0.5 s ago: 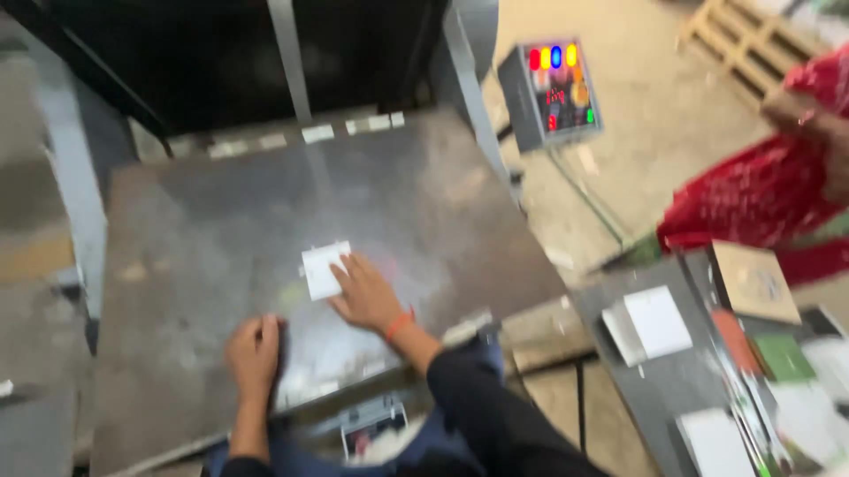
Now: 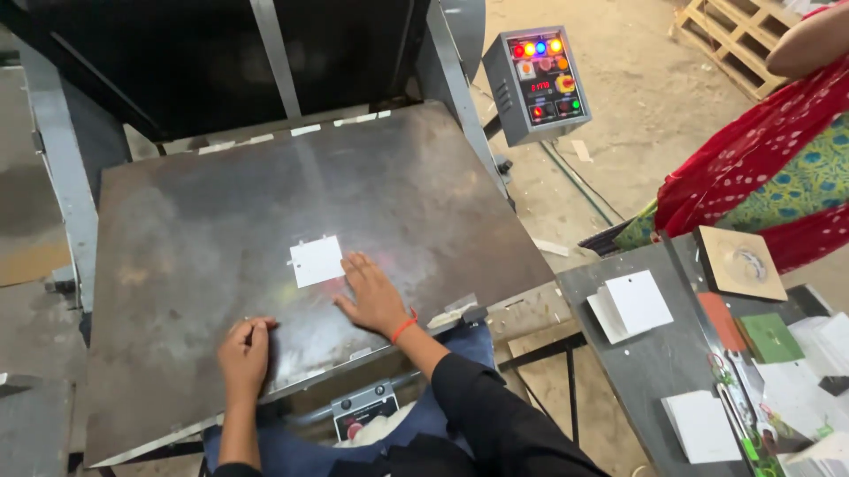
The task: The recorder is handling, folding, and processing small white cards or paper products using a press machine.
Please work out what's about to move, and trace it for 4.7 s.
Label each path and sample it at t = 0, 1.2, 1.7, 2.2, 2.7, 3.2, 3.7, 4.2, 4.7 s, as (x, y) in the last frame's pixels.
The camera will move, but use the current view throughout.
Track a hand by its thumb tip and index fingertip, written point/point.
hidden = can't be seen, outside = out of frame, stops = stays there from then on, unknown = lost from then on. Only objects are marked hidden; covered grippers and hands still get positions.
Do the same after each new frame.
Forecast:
left hand: (259, 321)/(267, 319) (272, 320)/(274, 318) (270, 318)/(271, 317) (282, 368)/(290, 366) (382, 413)/(383, 401) (379, 401)/(374, 398) (379, 415)/(375, 393) (386, 424)/(378, 394) (378, 419)/(377, 395)
right hand: (334, 297)/(344, 258) (606, 285)/(610, 313) (459, 297)/(464, 279) (379, 298)/(370, 300) (368, 313)/(361, 314) (395, 284)/(379, 289) (384, 304)/(377, 303) stops

